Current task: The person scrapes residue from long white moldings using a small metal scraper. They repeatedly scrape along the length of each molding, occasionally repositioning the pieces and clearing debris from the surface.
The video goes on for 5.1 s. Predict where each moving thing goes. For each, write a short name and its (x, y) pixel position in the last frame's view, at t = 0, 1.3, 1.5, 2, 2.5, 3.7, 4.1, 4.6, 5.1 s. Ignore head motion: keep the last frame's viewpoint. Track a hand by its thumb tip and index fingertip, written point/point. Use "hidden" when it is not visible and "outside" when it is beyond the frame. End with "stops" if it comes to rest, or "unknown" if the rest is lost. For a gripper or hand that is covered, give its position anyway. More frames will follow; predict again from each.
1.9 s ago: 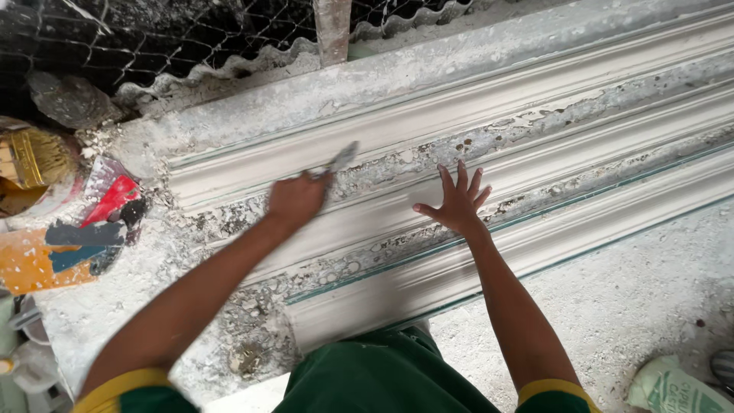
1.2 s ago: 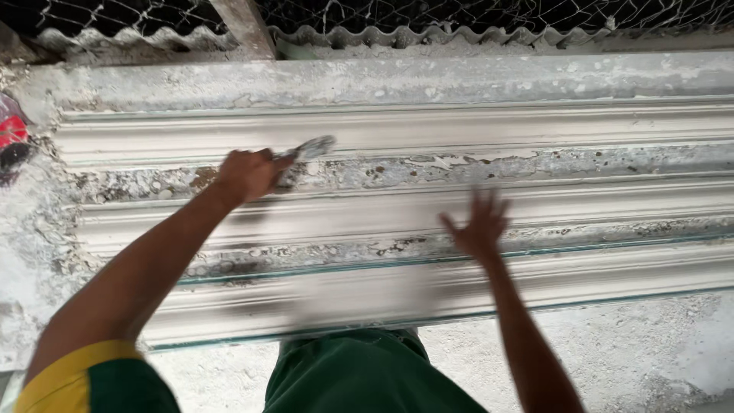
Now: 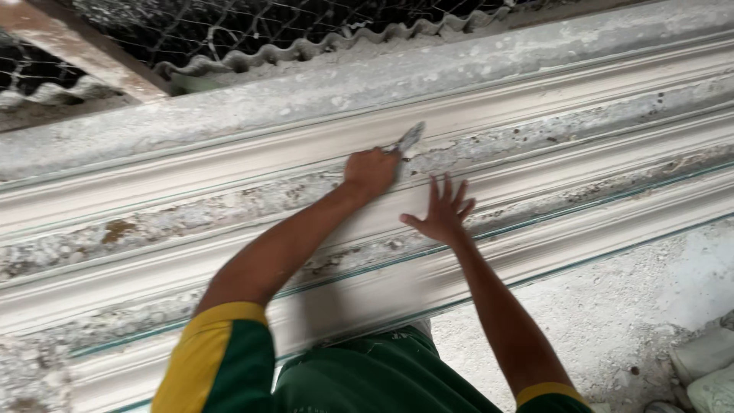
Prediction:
small metal scraper: (404, 143) (496, 118) (518, 113) (510, 116) (554, 111) (642, 89) (615, 97) (635, 95) (667, 93)
left hand: (387, 166)/(391, 161) (479, 141)/(480, 133) (499, 136)/(502, 126) (495, 139)/(497, 129) (531, 133)/(535, 121) (622, 114)/(621, 111) (606, 115)/(607, 104) (627, 111)/(627, 105) (664, 107)/(662, 102)
right hand: (399, 217)/(432, 174) (527, 184)/(558, 148) (528, 190)/(555, 156) (630, 154)/(654, 123) (632, 154)/(659, 122) (622, 157)/(646, 127) (707, 140)/(723, 116) outside outside

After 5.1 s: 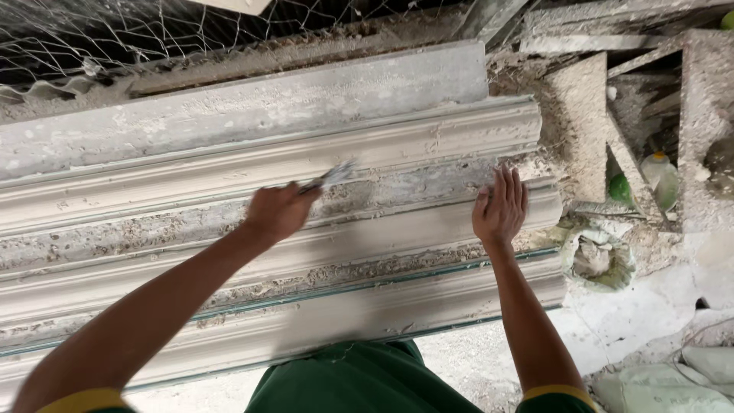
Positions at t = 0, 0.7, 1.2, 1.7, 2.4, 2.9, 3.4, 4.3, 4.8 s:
small metal scraper: (328, 178) (434, 163) (470, 155) (542, 134) (395, 107) (212, 335) outside outside outside
left hand: (312, 198)/(325, 188) (406, 184)/(416, 176) (447, 179)/(455, 172) (519, 153)/(515, 154) (369, 130)/(384, 105) (225, 361)/(219, 348) outside outside outside
right hand: (486, 187)/(497, 168) (486, 187)/(501, 168) (487, 189)/(501, 171) (484, 187)/(502, 171) (490, 182)/(501, 165) (363, 225)/(364, 222) outside outside outside

